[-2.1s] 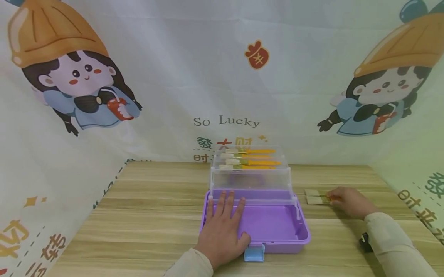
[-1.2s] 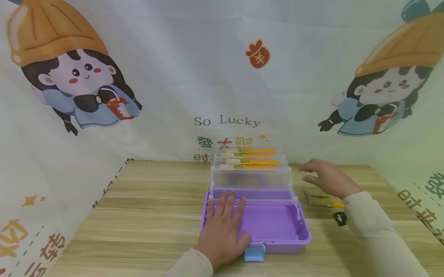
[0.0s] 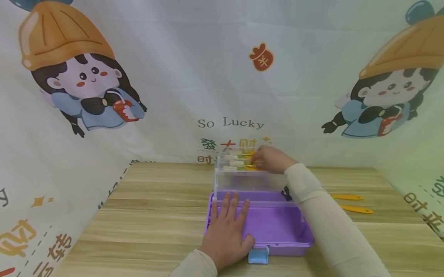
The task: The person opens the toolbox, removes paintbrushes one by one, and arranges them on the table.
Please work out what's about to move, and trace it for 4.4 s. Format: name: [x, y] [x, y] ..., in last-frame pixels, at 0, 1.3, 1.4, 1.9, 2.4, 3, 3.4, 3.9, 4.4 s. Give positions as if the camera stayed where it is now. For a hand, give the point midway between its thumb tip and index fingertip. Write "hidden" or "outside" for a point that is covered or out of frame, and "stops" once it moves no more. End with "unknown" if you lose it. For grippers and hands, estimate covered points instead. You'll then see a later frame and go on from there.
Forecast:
yellow-handled paintbrush: [253, 163] [252, 164] [252, 164] [252, 164] [252, 164] [253, 163] [260, 155] [270, 153] [288, 158]
right hand: [245, 163] [245, 164] [245, 164] [245, 164] [246, 165] [246, 164] [249, 156] [255, 154] [271, 158]

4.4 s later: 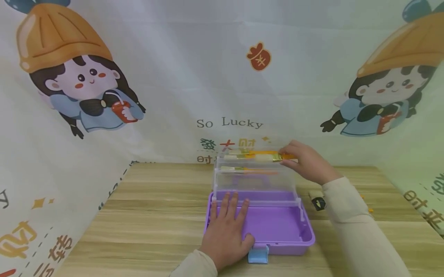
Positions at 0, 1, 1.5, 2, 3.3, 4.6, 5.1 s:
yellow-handled paintbrush: [285, 157] [353, 213] [351, 219] [351, 214] stops
yellow-handled paintbrush: [248, 170] [248, 170] [248, 170] [248, 170] [248, 170] [251, 165] [258, 155]
right hand: [270, 158] [323, 204] [325, 210] [321, 206] [240, 163] [238, 166] [245, 157]

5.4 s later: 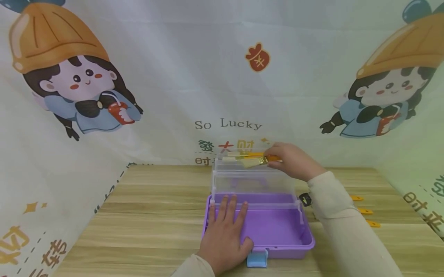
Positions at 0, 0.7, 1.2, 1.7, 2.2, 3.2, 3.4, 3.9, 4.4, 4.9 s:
yellow-handled paintbrush: [271, 159] [302, 180] [337, 201] [349, 227] [351, 231] [368, 234] [373, 235] stops
right hand: [257, 161] [286, 180] [315, 198] [331, 223] [330, 226] [253, 153] [245, 150] [240, 152] [241, 154] [241, 155]

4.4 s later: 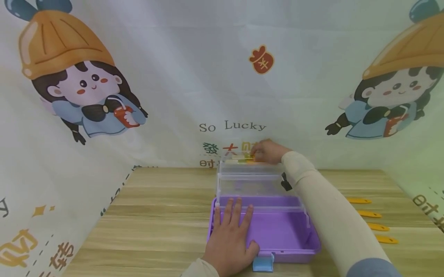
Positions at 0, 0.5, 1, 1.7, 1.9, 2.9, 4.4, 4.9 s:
yellow-handled paintbrush: [255, 156] [256, 157] [255, 154] [262, 147] [266, 147] [302, 173] [367, 246] [369, 252]
right hand: [245, 156] [245, 157] [244, 157] [248, 149] [251, 149] [283, 172] [343, 235] [343, 242]

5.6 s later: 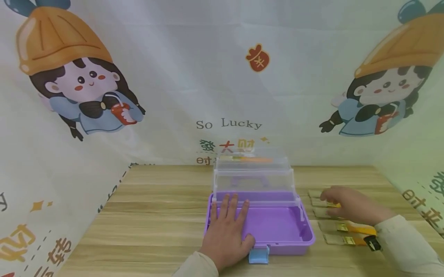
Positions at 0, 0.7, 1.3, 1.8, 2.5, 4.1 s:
yellow-handled paintbrush: [247, 159] [247, 159] [246, 158] [247, 156] [247, 156] [283, 171]
right hand: [309, 204] [250, 151] [236, 155] [236, 155] [235, 156] [269, 170]

